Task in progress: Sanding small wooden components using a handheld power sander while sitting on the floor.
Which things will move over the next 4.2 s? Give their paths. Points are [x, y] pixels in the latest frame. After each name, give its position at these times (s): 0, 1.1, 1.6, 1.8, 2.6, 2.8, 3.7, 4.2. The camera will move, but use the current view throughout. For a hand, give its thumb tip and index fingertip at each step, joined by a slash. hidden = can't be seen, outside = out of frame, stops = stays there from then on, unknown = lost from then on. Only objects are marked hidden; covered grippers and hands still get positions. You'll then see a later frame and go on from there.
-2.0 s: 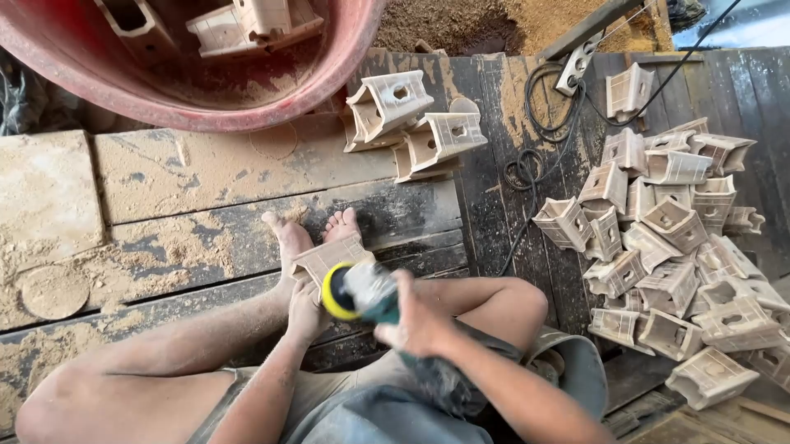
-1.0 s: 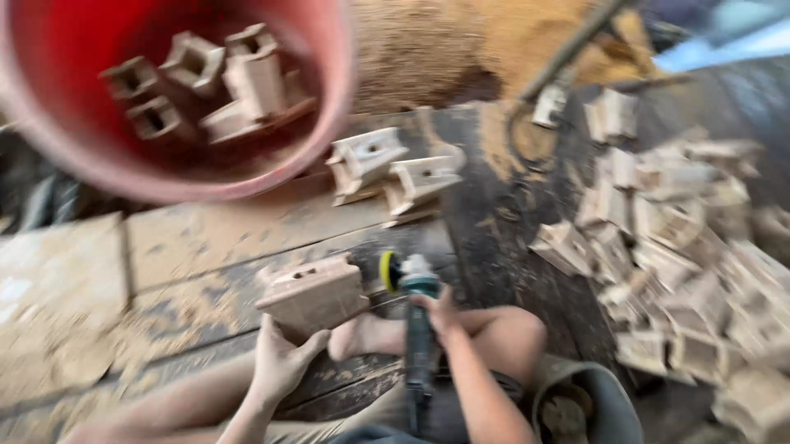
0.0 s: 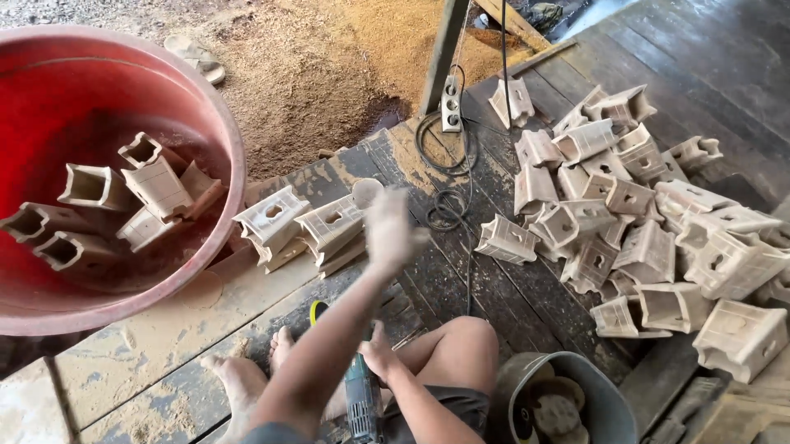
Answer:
teal power sander with yellow disc: [355, 376] [330, 354] [291, 373] [272, 385] [285, 401] [262, 416] [325, 387] [321, 401]
hollow carved wooden piece: [332, 222] [252, 347] [247, 365] [242, 368] [249, 368] [253, 363] [263, 376] [254, 382]
left hand: [411, 233]/[404, 189] [255, 373]/[224, 341] [251, 388]/[223, 353] [259, 389]/[237, 360] [286, 389]/[274, 376] [278, 392]/[266, 373] [287, 395]/[269, 401] [272, 402]/[261, 404]
right hand: [351, 342]/[364, 325] [319, 344]/[336, 309] [276, 374]/[288, 320] [256, 391]/[261, 334] [257, 410]/[279, 349] [249, 429]/[257, 371] [304, 384]/[321, 337] [294, 406]/[311, 353]

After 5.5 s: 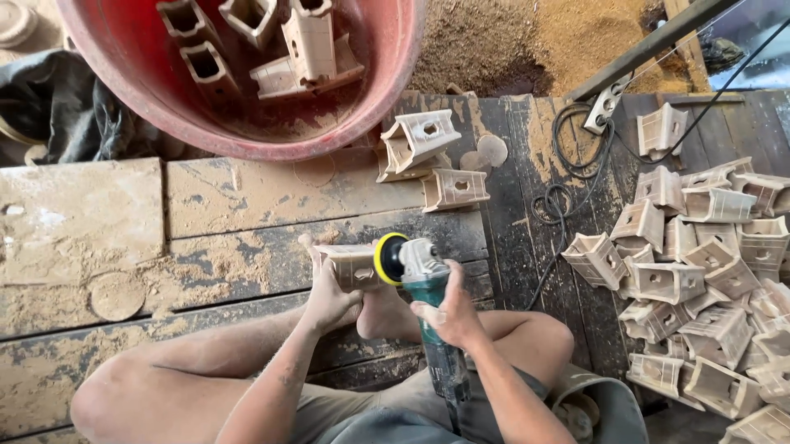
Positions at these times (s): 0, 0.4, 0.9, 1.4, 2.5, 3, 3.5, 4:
teal power sander with yellow disc: [432, 311] [400, 312] [446, 309] [455, 311] [442, 322] [457, 323] [413, 310] [427, 312]
hollow carved wooden piece: [353, 266] [354, 269] [359, 272] [364, 273] [363, 279] [359, 276] [343, 265] [345, 270]
left hand: [359, 299]/[346, 265] [382, 303]/[374, 257] [367, 309]/[371, 293] [379, 301]/[368, 296] [382, 309]/[370, 311] [373, 298]/[342, 266] [365, 299]/[368, 266] [376, 304]/[367, 287]
right hand: [408, 307]/[440, 264] [383, 308]/[398, 259] [425, 297]/[447, 263] [433, 301]/[454, 268] [422, 317]/[437, 281] [434, 311]/[464, 276] [392, 304]/[413, 259] [406, 303]/[425, 260]

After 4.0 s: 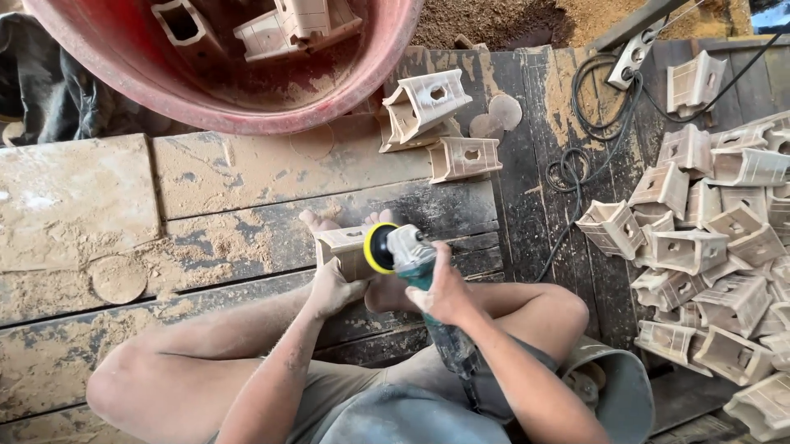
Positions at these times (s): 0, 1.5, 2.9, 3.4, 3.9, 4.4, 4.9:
teal power sander with yellow disc: [432, 296] [451, 304] [462, 300] [443, 311] [464, 302] [424, 295] [415, 290]
hollow carved wooden piece: [347, 250] [357, 260] [362, 271] [354, 272] [358, 265] [345, 251] [336, 248]
left hand: [379, 284]/[370, 267] [373, 293]/[360, 288] [369, 292]/[368, 293] [369, 296]/[366, 294] [365, 287]/[350, 269] [364, 284]/[360, 254] [363, 286]/[364, 270]
right hand: [410, 286]/[430, 241] [427, 294]/[452, 254] [438, 293]/[458, 257] [416, 313]/[434, 270] [439, 289]/[474, 254] [396, 285]/[422, 238] [391, 283]/[410, 236]

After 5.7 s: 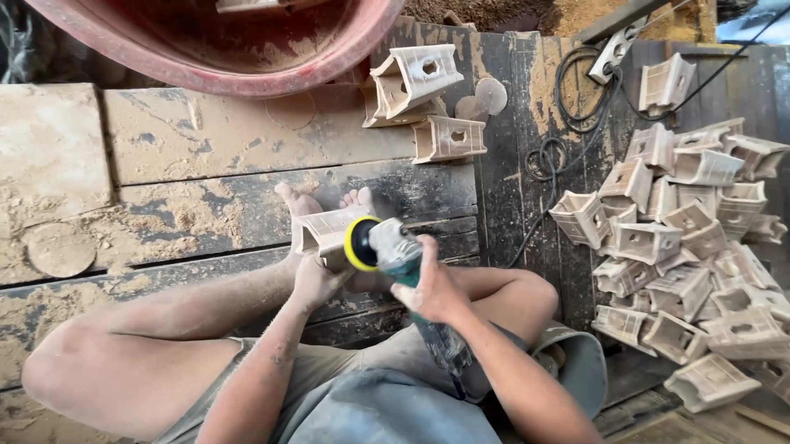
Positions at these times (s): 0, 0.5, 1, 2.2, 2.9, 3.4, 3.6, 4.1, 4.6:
teal power sander with yellow disc: [420, 294] [393, 313] [418, 307] [452, 293] [404, 279] [424, 267] [423, 276] [436, 272] [418, 290]
hollow carved wooden piece: [328, 236] [341, 235] [342, 239] [348, 248] [323, 223] [335, 230] [336, 228] [342, 231] [336, 235]
left hand: [356, 271]/[347, 258] [350, 276]/[346, 269] [355, 276]/[347, 271] [349, 288]/[342, 272] [336, 267]/[328, 221] [349, 266]/[339, 248] [351, 267]/[339, 252] [350, 264]/[343, 255] [344, 270]/[334, 266]
right hand: [393, 285]/[417, 240] [374, 312]/[389, 256] [390, 305]/[413, 257] [425, 277]/[457, 246] [376, 275]/[406, 224] [398, 260]/[427, 222] [397, 270]/[427, 229] [412, 262]/[438, 226] [391, 287]/[413, 241]

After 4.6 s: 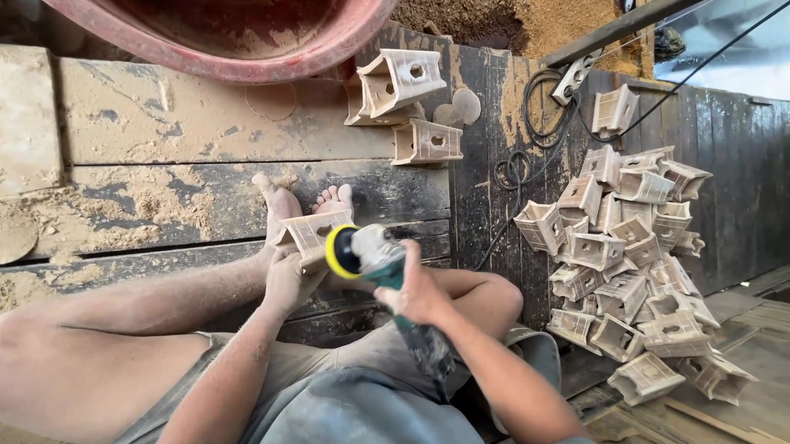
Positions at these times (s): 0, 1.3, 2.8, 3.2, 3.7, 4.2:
teal power sander with yellow disc: [401, 294] [447, 279] [474, 284] [476, 287] [472, 281] [410, 278]
hollow carved wooden piece: [314, 238] [300, 247] [642, 285] stops
hollow carved wooden piece: [427, 142] [427, 142] [427, 142] [427, 142] [371, 208] [321, 231]
left hand: [324, 273]/[313, 269] [319, 292]/[305, 274] [484, 122]/[471, 94] [423, 185]/[399, 160] [371, 222]/[363, 194] [328, 253]/[298, 211]
right hand: [375, 290]/[397, 245] [435, 250]/[461, 241] [487, 270]/[486, 260] [489, 273]/[487, 260] [479, 263]/[476, 249] [399, 270]/[419, 222]

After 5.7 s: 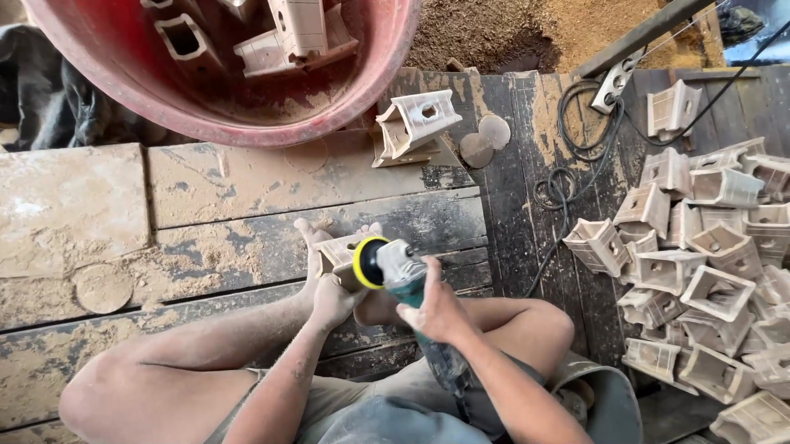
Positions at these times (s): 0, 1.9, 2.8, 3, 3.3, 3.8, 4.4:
teal power sander with yellow disc: [423, 314] [428, 324] [425, 304] [393, 306] [423, 304] [396, 319] [418, 326]
left hand: [372, 290]/[363, 284] [360, 297]/[358, 289] [360, 291]/[359, 262] [370, 287]/[359, 244] [365, 295]/[363, 283] [371, 283]/[360, 251] [376, 295]/[364, 286]
right hand: [402, 302]/[421, 257] [406, 323]/[422, 275] [398, 296]/[424, 248] [373, 304]/[392, 250] [399, 295]/[423, 250] [377, 317]/[395, 267] [394, 321]/[416, 273]

